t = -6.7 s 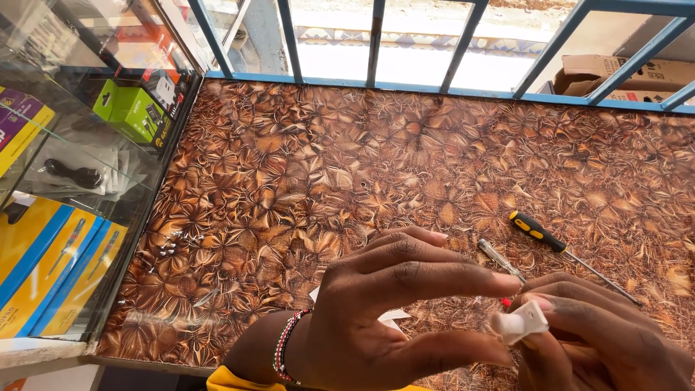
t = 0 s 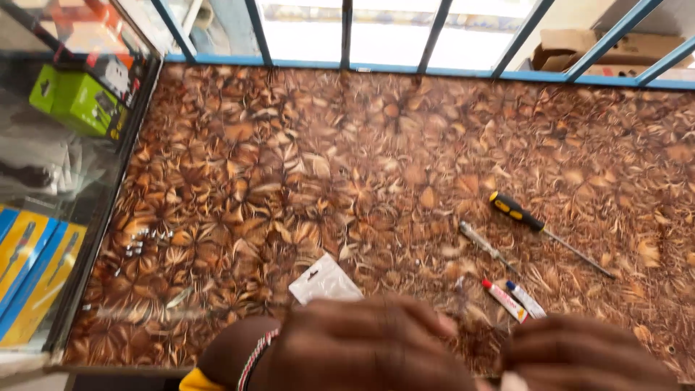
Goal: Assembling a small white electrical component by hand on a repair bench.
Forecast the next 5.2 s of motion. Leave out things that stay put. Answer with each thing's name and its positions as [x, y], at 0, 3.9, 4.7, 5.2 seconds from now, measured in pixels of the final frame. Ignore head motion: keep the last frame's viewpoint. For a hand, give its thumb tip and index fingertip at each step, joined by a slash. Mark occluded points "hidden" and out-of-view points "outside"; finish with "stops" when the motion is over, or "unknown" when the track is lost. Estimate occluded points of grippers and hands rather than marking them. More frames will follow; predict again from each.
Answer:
small white plastic component: [513, 382] hidden hidden outside

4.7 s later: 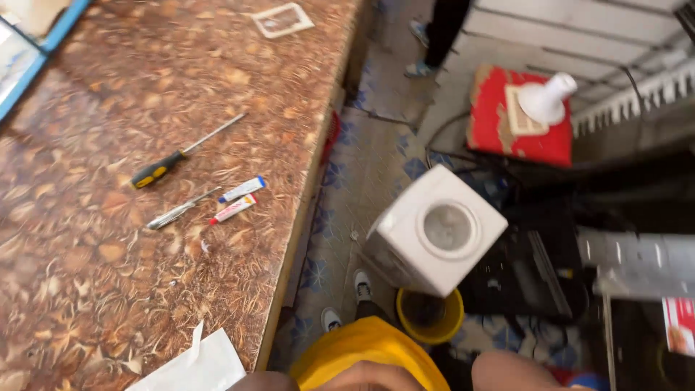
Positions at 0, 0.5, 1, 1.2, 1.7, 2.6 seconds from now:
right hand: [632, 381]/[619, 365] outside/[522, 387] outside outside outside outside

